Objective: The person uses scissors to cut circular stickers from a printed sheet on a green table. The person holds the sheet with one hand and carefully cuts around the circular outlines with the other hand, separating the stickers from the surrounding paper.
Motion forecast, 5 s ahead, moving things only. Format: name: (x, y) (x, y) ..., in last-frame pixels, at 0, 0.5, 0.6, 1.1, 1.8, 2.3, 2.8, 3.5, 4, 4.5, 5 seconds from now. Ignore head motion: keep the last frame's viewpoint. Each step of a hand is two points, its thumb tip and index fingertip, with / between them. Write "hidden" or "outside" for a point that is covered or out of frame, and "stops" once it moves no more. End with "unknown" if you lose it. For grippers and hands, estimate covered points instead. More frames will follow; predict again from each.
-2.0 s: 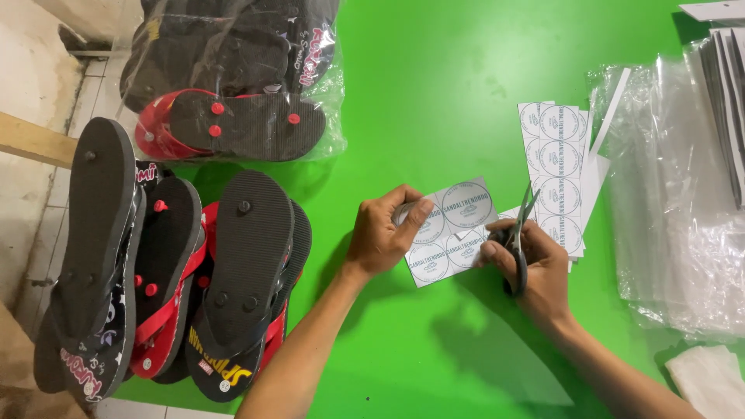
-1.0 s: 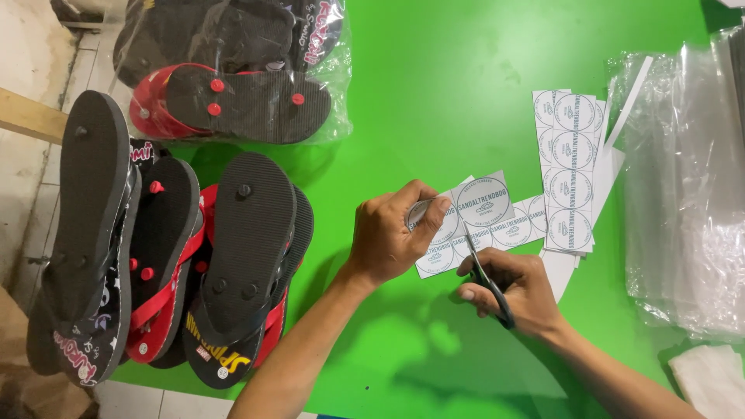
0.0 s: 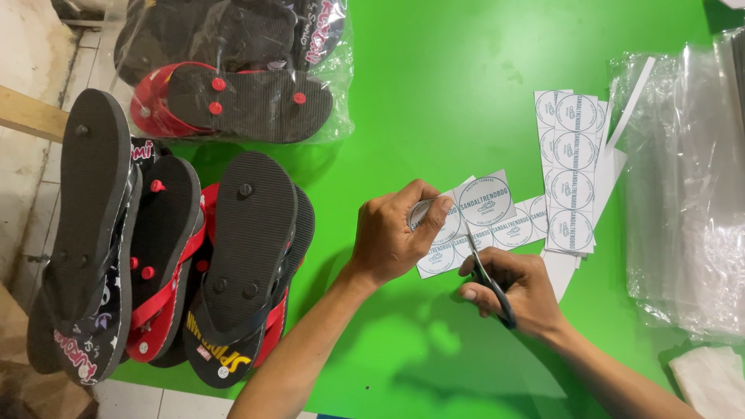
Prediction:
black-handled scissors: (487, 279) (485, 273) (485, 273) (486, 272) (486, 269) (486, 269) (487, 268) (486, 264) stops
small round-logo sticker piece: (434, 216) (435, 216) (435, 215) (435, 215) (440, 218) (440, 219) (443, 222) (447, 227) stops
small round-logo sticker piece: (485, 200) (488, 200) (487, 199) (487, 199) (494, 205) (494, 206) (497, 208) stops
left hand: (447, 201)/(436, 214) (447, 199)/(437, 215) (447, 198)/(438, 214) (447, 199)/(438, 214) (452, 203)/(442, 218) (452, 203)/(442, 218) (456, 205)/(446, 221) (458, 207)/(450, 223) (460, 208)/(450, 221) (458, 206)/(454, 220) (461, 208)/(457, 222)
right hand: (459, 293)/(463, 275) (460, 287)/(465, 276) (460, 288)/(465, 277) (457, 285)/(466, 278) (457, 285)/(467, 275) (458, 281)/(467, 275) (458, 281)/(467, 273) (458, 280)/(469, 272) stops

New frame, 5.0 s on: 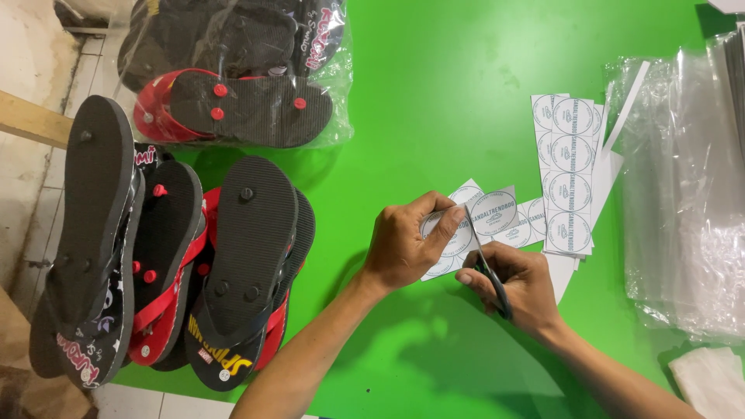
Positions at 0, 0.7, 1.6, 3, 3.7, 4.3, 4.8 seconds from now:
black-handled scissors: (484, 263) (484, 261) (481, 255) (496, 262) (477, 280) stops
small round-logo sticker piece: (446, 232) (447, 232) (447, 228) (470, 188) stops
small round-logo sticker piece: (492, 213) (486, 211) (440, 193) stops
small round-logo sticker piece: hidden hidden hidden (416, 190) (438, 225) stops
small round-logo sticker piece: hidden hidden hidden (471, 176) (490, 212) stops
left hand: (458, 210)/(455, 224) (458, 211)/(455, 221) (457, 205)/(452, 219) (432, 191)/(439, 223) (452, 228)/(454, 259) stops
right hand: (457, 276)/(466, 270) (459, 275)/(468, 270) (455, 265)/(464, 266) (468, 279)/(467, 257) (451, 299)/(462, 289) (459, 295)/(462, 280) (457, 291)/(462, 280)

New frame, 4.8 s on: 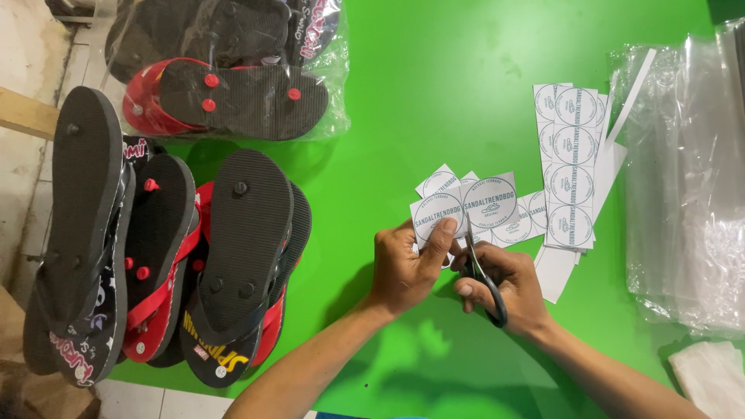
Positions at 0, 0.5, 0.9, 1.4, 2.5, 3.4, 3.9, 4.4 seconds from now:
small round-logo sticker piece: (436, 216) (436, 217) (436, 217) (436, 216) (436, 228) (437, 232) (432, 231) (438, 235)
small round-logo sticker piece: (490, 203) (489, 201) (488, 200) (488, 200) (487, 211) (483, 210) (479, 210) (485, 217)
left hand: (451, 219)/(451, 253) (451, 219)/(455, 251) (449, 218)/(453, 249) (449, 218)/(451, 250) (453, 214)/(445, 240) (451, 216)/(443, 242) (443, 215)/(439, 231) (450, 216)/(443, 235)

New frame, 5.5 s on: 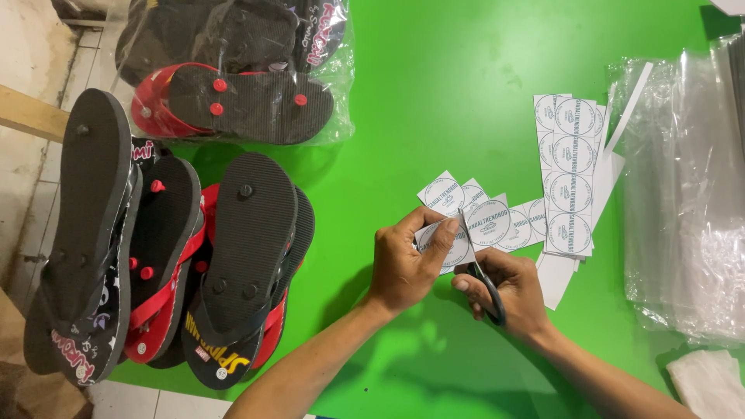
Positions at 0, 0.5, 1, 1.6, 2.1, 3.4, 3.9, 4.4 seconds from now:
black-handled scissors: (477, 268) (477, 266) (476, 265) (475, 263) (516, 253) (491, 209) (468, 163) (464, 172)
small round-logo sticker piece: (443, 242) (444, 242) (443, 242) (437, 233) (445, 195) (434, 195) (432, 186) (429, 191)
small round-logo sticker piece: (488, 221) (487, 221) (485, 219) (484, 219) (484, 219) (469, 205) (464, 191) (456, 188)
left hand: (455, 224)/(448, 240) (455, 223)/(448, 240) (452, 221)/(448, 238) (441, 214)/(438, 230) (451, 177)/(442, 168) (444, 208)/(435, 171) (433, 200)/(433, 165) (436, 200)/(429, 168)
right hand: (453, 281)/(460, 276) (453, 281)/(460, 276) (453, 279)/(460, 276) (449, 279)/(457, 273) (487, 259)/(488, 252) (489, 223)/(492, 181) (480, 180)/(469, 151) (472, 194)/(465, 162)

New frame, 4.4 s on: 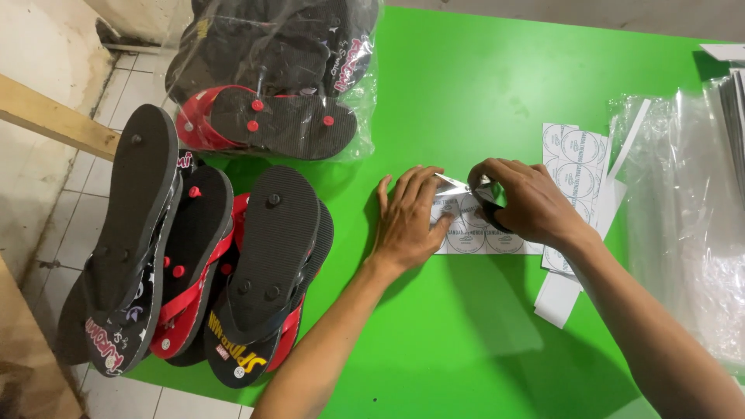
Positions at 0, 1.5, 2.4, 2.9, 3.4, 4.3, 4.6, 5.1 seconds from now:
black-handled scissors: (475, 192) (486, 184) (481, 197) (487, 201) (522, 176) (497, 196) (489, 205) (494, 208)
long strip of round stickers: (477, 239) (477, 239) (477, 239) (477, 239) (477, 239) (467, 270) (455, 277) (444, 285)
small round-logo sticker piece: (468, 206) (465, 185) (464, 191) (468, 201) (488, 192) (486, 210) (479, 214) (477, 213)
left hand: (448, 217)/(443, 187) (443, 202)/(466, 166) (449, 214)/(462, 159) (450, 211)/(466, 168) (460, 210)/(457, 176) (483, 296)/(465, 242) (469, 299)/(462, 265) (461, 303)/(460, 264)
right hand: (483, 212)/(476, 182) (467, 190)/(485, 165) (463, 196)/(476, 174) (468, 196)/(483, 178) (496, 188)/(504, 162) (497, 205)/(497, 178) (507, 217)/(485, 187) (487, 218)/(497, 188)

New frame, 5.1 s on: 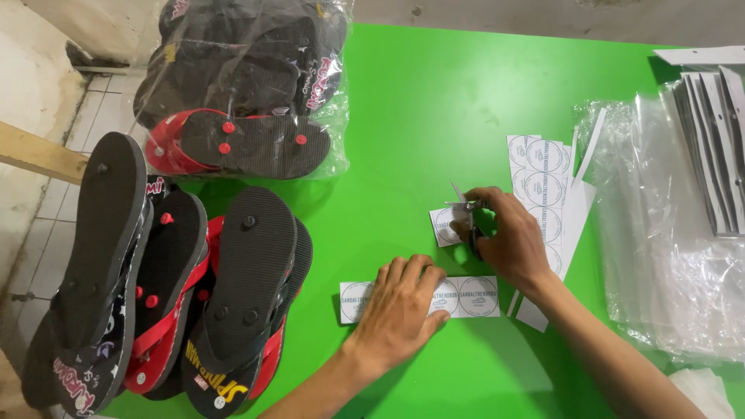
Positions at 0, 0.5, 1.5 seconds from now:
black-handled scissors: (470, 216) (449, 215) (475, 235)
long strip of round stickers: (419, 299) (416, 308) (382, 280)
left hand: (443, 313)/(440, 274) (441, 301)/(445, 277) (412, 254)/(408, 251)
right hand: (464, 226)/(472, 197) (437, 226)/(459, 199) (465, 255)/(456, 217)

